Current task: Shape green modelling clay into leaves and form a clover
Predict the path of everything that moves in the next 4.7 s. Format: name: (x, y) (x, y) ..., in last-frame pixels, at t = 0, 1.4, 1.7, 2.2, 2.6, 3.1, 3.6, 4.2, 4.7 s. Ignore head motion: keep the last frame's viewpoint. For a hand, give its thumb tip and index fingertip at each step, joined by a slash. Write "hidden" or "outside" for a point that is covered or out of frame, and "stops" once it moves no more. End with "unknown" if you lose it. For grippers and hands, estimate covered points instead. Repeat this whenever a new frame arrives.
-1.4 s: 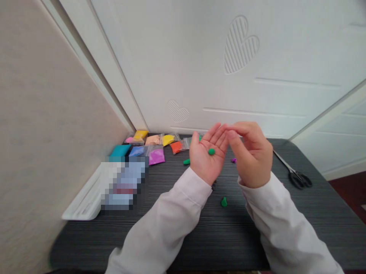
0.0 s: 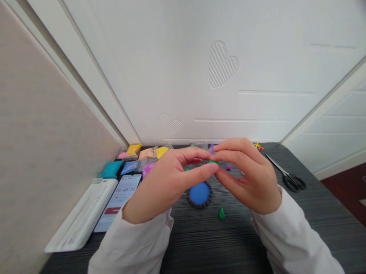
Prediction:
right hand: (217, 170)/(212, 160) (222, 167)/(219, 157) (220, 168)/(217, 152) (221, 168)/(216, 156) (220, 168)/(215, 156) (220, 168)/(215, 158) (219, 168)/(214, 160) stops

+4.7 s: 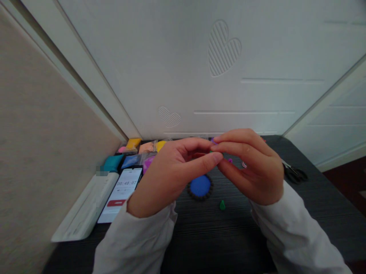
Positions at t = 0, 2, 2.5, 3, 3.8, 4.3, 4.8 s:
green clay leaf piece: hidden hidden (184, 159) (182, 169) (183, 173) stops
right hand: (220, 160)/(212, 150) (251, 199)/(247, 178) (223, 208)/(227, 204) (225, 210)/(221, 203) (231, 196)/(230, 196) (232, 205)/(229, 203) (223, 214)/(225, 206)

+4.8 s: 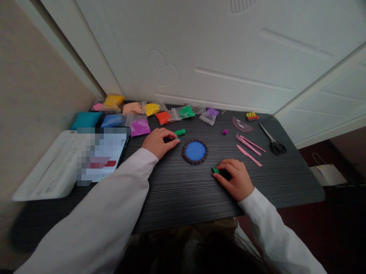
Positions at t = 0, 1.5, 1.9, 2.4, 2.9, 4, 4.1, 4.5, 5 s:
right hand: (216, 175)/(217, 169) (217, 196)/(215, 172) (217, 196)/(215, 172) (217, 195)/(215, 172) (217, 195)/(215, 172) (221, 191)/(220, 169) (223, 189)/(222, 168) (221, 191)/(216, 173) (223, 185)/(221, 167)

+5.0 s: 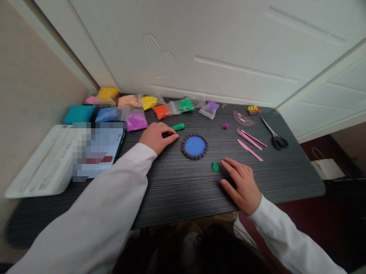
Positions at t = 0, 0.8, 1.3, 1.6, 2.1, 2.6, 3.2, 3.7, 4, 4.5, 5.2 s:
green clay leaf piece: (215, 167) (215, 167) (189, 132) (185, 132) (188, 133) (188, 133) (185, 135) (185, 135) (184, 135) (206, 150) (209, 173)
right hand: (223, 180)/(221, 162) (220, 163)/(212, 165) (196, 136)/(193, 132) (191, 134)/(188, 130) (194, 134)/(191, 130) (194, 136)/(191, 132) (191, 139)/(187, 134) (191, 138)/(187, 134) (190, 139)/(187, 135) (213, 153)/(209, 149) (216, 174)/(211, 169)

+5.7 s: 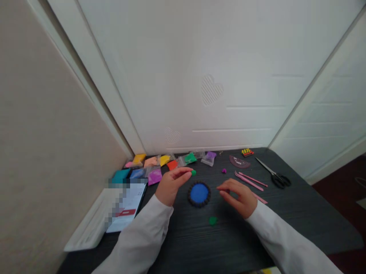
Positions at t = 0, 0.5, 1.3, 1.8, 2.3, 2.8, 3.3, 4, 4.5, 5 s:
green clay leaf piece: (193, 173) (207, 154) (205, 164) (207, 164) (207, 166) (207, 166) (208, 167) (210, 162) stops
left hand: (190, 173)/(192, 170) (204, 159)/(202, 146) (204, 167)/(200, 139) (205, 167)/(203, 144) (205, 168)/(203, 144) (205, 169)/(204, 146) (205, 168)/(204, 146) (200, 175)/(205, 148) (200, 173)/(210, 150) (200, 172)/(209, 155)
right hand: (221, 194)/(216, 190) (216, 167)/(209, 150) (210, 171)/(202, 163) (214, 168)/(207, 164) (212, 169)/(205, 163) (212, 169)/(205, 166) (214, 172)/(206, 167) (213, 159)/(209, 162) (212, 162)/(211, 169) (213, 162)/(211, 169)

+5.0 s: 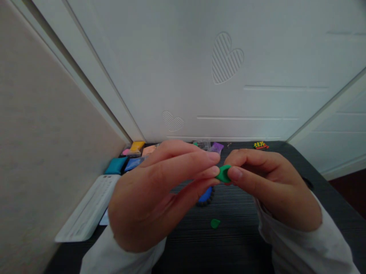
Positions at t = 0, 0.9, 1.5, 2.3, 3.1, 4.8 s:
green clay leaf piece: (224, 174) (223, 167) (219, 163) (221, 171) (224, 177) (228, 201)
left hand: (206, 188)/(224, 165) (206, 175)/(210, 142) (210, 172)/(207, 137) (211, 175)/(211, 142) (215, 179)/(214, 148) unknown
right hand: (228, 174)/(224, 183) (232, 163)/(223, 172) (226, 172)/(222, 153) (228, 180)/(223, 169) (231, 181)/(222, 172) (240, 216)/(230, 201)

